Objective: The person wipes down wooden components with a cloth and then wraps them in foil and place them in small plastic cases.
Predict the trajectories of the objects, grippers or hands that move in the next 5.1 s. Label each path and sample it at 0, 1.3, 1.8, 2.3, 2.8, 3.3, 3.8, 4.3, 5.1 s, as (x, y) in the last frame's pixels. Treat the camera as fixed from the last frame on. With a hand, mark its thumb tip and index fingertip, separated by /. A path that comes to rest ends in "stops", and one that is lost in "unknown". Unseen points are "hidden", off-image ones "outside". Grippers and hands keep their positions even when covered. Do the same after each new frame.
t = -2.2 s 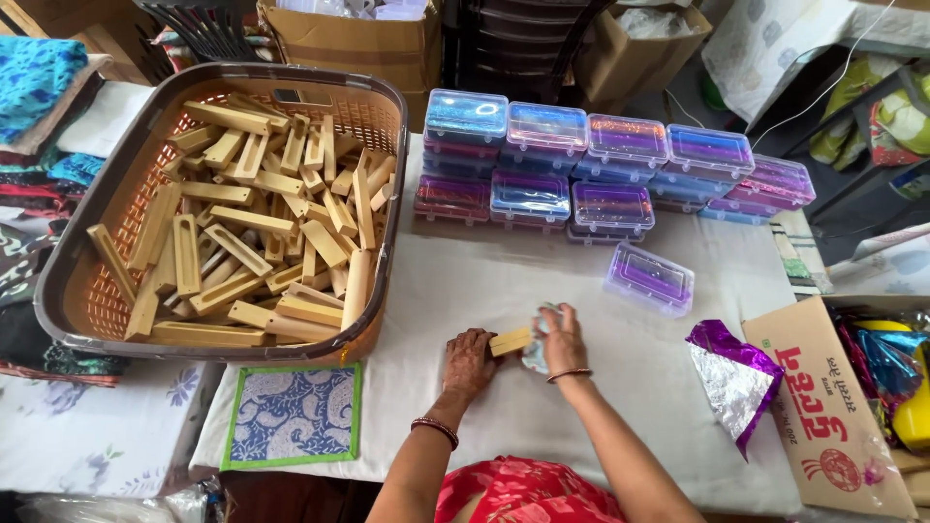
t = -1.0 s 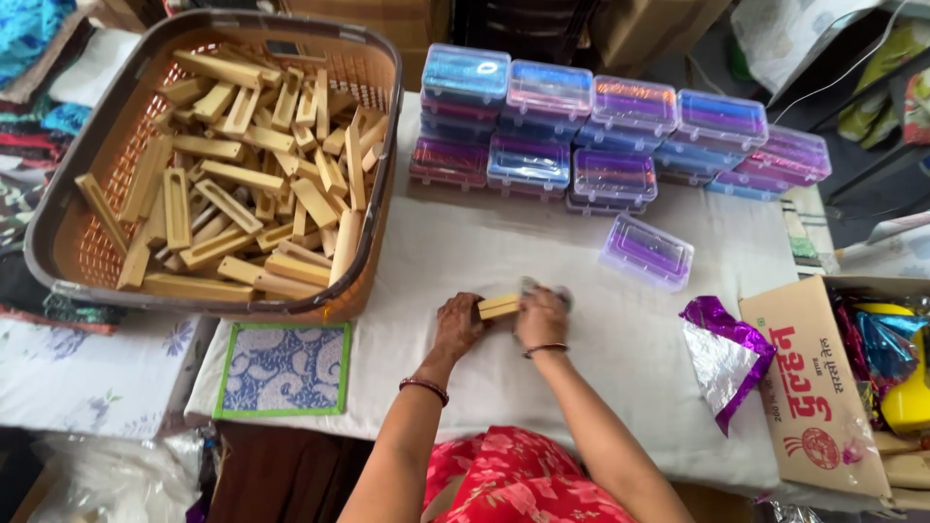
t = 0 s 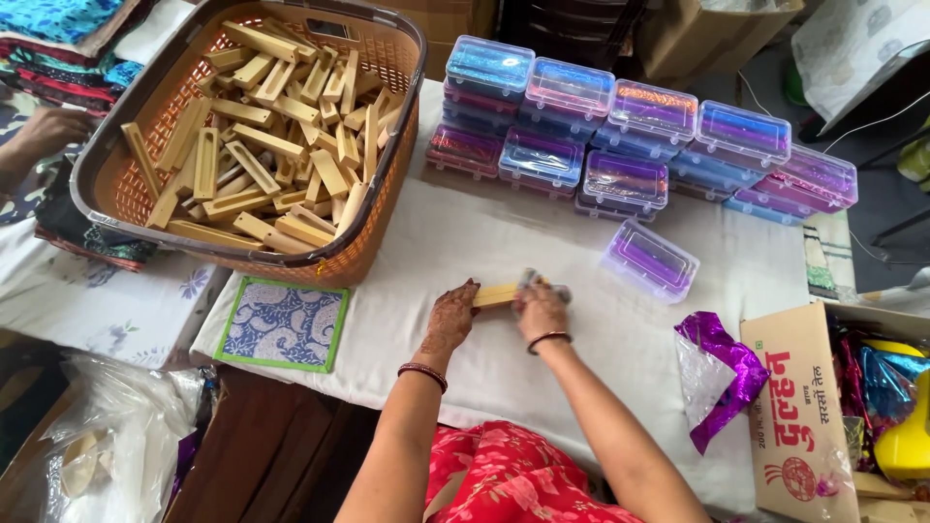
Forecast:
slotted wooden block: (496, 295) (486, 295) (534, 297) (523, 292) (489, 293) (482, 289) (486, 287) (500, 288) (516, 291)
floral cloth: (541, 288) (533, 288) (493, 307) (503, 287) (537, 301) (502, 278) (519, 274) (541, 284) (537, 296)
left hand: (478, 307)/(476, 283) (473, 309)/(473, 283) (471, 303)/(475, 278) (468, 308)/(469, 286) (484, 307)/(475, 283) (476, 302)/(471, 280) (472, 302)/(473, 278) (489, 301)/(477, 275) (510, 303)/(513, 278)
right hand: (522, 305)/(519, 297) (502, 299)/(512, 280) (493, 321)/(494, 288) (477, 318)/(477, 287) (551, 282)/(556, 274) (501, 292)/(500, 266) (507, 300)/(512, 271) (552, 297)/(549, 277) (550, 293)/(549, 273)

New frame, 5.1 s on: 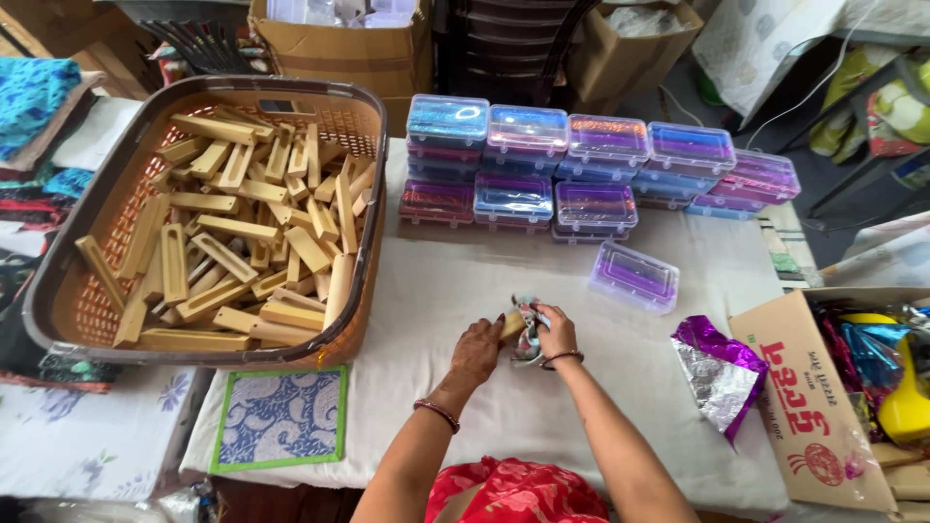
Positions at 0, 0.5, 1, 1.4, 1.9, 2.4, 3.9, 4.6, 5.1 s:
slotted wooden block: (509, 328) (510, 340) (505, 335) (498, 326) (483, 335) (492, 335) (485, 338) (514, 324) (510, 327)
floral cloth: (529, 328) (541, 315) (532, 328) (554, 304) (525, 308) (508, 315) (504, 308) (548, 323) (606, 331)
left hand: (505, 341)/(502, 316) (501, 335)/(514, 328) (500, 339)/(497, 327) (490, 347)/(490, 316) (463, 358)/(458, 334) (473, 359)/(470, 333) (472, 358)/(466, 332) (502, 326)/(503, 322) (498, 341)/(495, 324)
right hand: (541, 323)/(536, 304) (549, 298)/(551, 287) (540, 307)/(545, 293) (555, 324)/(550, 307) (532, 331)/(517, 311) (519, 347)/(507, 336) (508, 335)/(485, 314) (554, 342)/(551, 319) (676, 332)/(712, 328)

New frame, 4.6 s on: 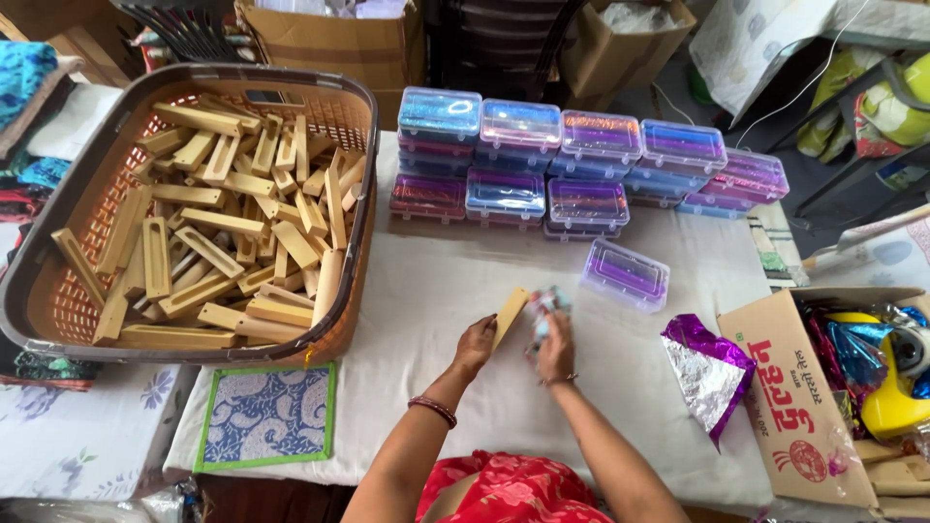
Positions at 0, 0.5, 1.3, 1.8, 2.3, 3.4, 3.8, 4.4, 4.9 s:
slotted wooden block: (507, 317) (503, 320) (492, 313) (462, 274) (496, 311) (495, 304) (514, 326) (489, 343) (493, 344)
floral cloth: (542, 317) (600, 327) stops
purple and silver foil sheet: (708, 372) (719, 359) (657, 274) (516, 350) (517, 335) (500, 329) stops
left hand: (495, 319)/(496, 315) (491, 334)/(488, 317) (481, 330)/(472, 306) (448, 287)/(456, 272) (483, 326)/(491, 306) (483, 327)/(480, 303) (498, 344)/(501, 317) (477, 370)/(466, 319) (468, 358)/(467, 334)
right hand: (546, 335)/(544, 312) (668, 326)/(704, 323) (629, 274)/(628, 269) (503, 327)/(496, 324) (538, 271)/(519, 289) (495, 339)/(522, 305) (523, 346)/(533, 305) (511, 357)/(512, 329) (510, 370)/(523, 327)

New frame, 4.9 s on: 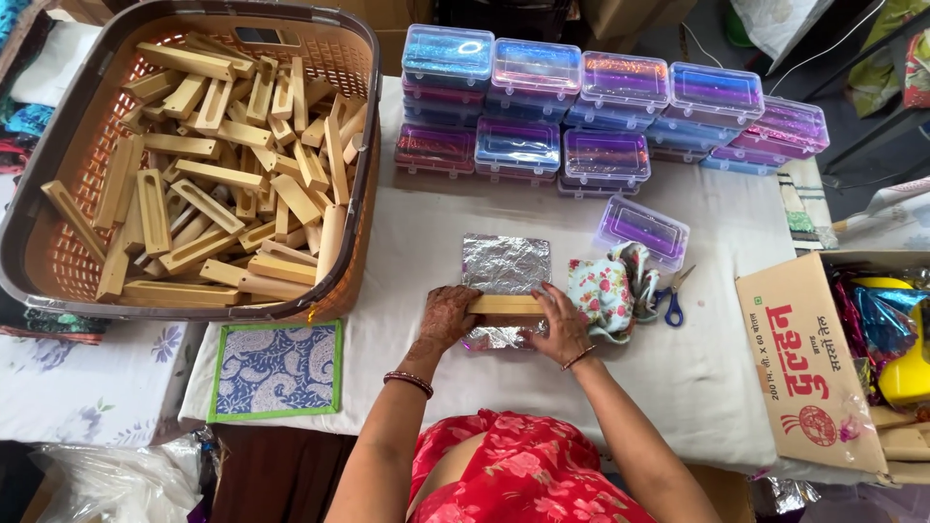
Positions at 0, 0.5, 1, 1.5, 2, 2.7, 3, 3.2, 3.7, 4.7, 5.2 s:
left hand: (478, 318)/(478, 295) (491, 346)/(477, 302) (473, 299)/(468, 296) (485, 298)/(476, 294) (480, 290)/(470, 281) (477, 286)/(472, 283) (497, 302)/(501, 291) (507, 318)/(508, 297) (505, 301)/(506, 287) (496, 286)/(496, 277) (486, 279)/(501, 275)
right hand: (520, 332)/(535, 289) (542, 306)/(552, 300) (543, 302)/(548, 296) (543, 299)/(549, 299) (547, 294)/(559, 291) (529, 317)/(538, 295) (530, 318)/(537, 294) (531, 319)/(539, 294) (527, 306)/(522, 289) (518, 289)/(519, 282) (526, 274)/(536, 262)

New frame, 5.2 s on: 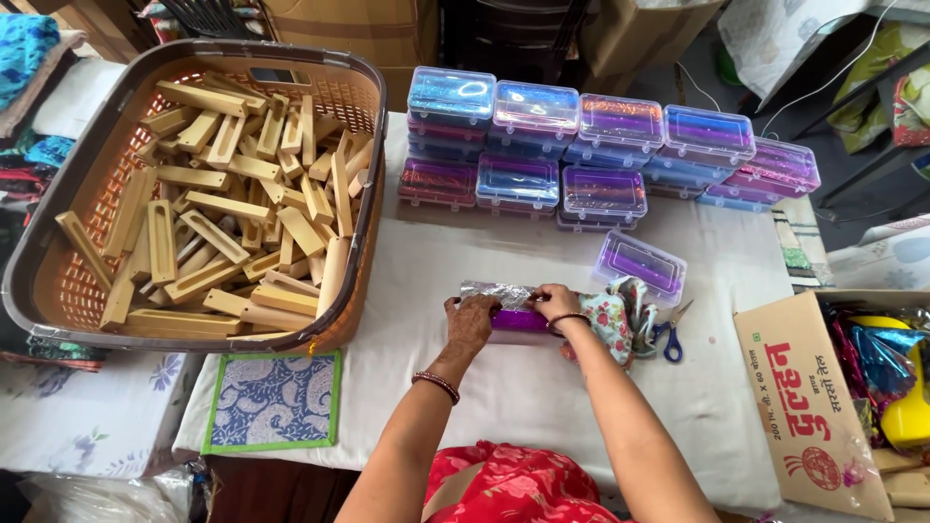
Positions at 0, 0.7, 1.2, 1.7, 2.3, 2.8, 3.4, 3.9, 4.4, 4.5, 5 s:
floral cloth: (618, 320) (618, 320) (618, 320) (618, 320) (618, 320) (618, 320) (700, 370) (671, 353) stops
purple and silver foil sheet: (509, 309) (508, 309) (509, 319) (516, 332) (504, 338) (499, 338) (511, 339) (514, 338) (513, 339) (513, 338) (501, 337)
clear plastic case: (641, 269) (641, 269) (641, 269) (641, 269) (641, 269) (641, 269) (641, 269) (637, 271) (581, 273) (555, 276) (504, 286)
left hand: (483, 309)/(498, 306) (484, 314)/(498, 311) (489, 320)/(497, 321) (502, 324)/(495, 285) (475, 336)/(483, 331) (482, 353)/(481, 331) (477, 343)/(485, 331) stops
right hand: (523, 305)/(534, 293) (527, 298)/(536, 277) (519, 323)/(522, 303) (523, 330)/(522, 321) (525, 333)/(519, 323) (528, 346)/(521, 330) (657, 320)/(685, 309) (640, 310)/(651, 294) (591, 307)/(604, 290) (568, 310)/(580, 290) (510, 348)/(501, 330)

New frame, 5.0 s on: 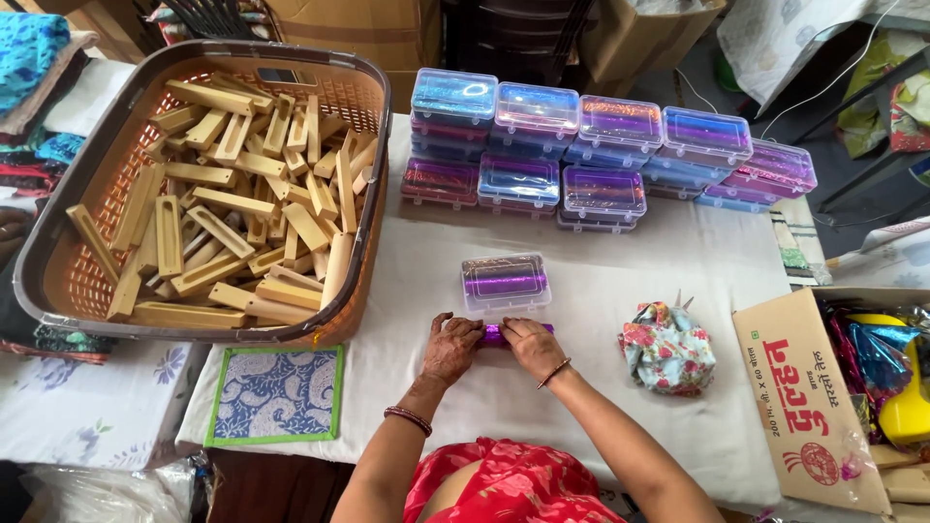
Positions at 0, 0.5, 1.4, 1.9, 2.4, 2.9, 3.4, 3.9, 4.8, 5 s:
purple and silver foil sheet: (501, 334) (532, 341) (531, 327) (502, 294) (502, 299) (506, 298) (506, 296) (505, 296) (468, 253) (455, 240)
clear plastic case: (506, 283) (506, 283) (506, 284) (504, 278) (503, 280) (506, 280) (506, 278) (501, 281) (472, 243) (455, 230)
left hand: (474, 342)/(483, 329) (481, 304)/(482, 326) (490, 279)/(496, 290) (494, 326)/(486, 285) (486, 312)/(487, 292) (481, 306)/(480, 301) (481, 304)/(482, 298) (479, 315)/(474, 305) (447, 257)/(423, 248) (426, 257)/(413, 243)
right hand: (510, 345)/(501, 327) (540, 348)/(533, 338) (537, 334)/(532, 323) (520, 295)/(506, 288) (519, 314)/(504, 286) (529, 306)/(514, 284) (527, 305)/(520, 282) (536, 293)/(551, 290) (516, 272)/(515, 264) (486, 279)/(486, 261)

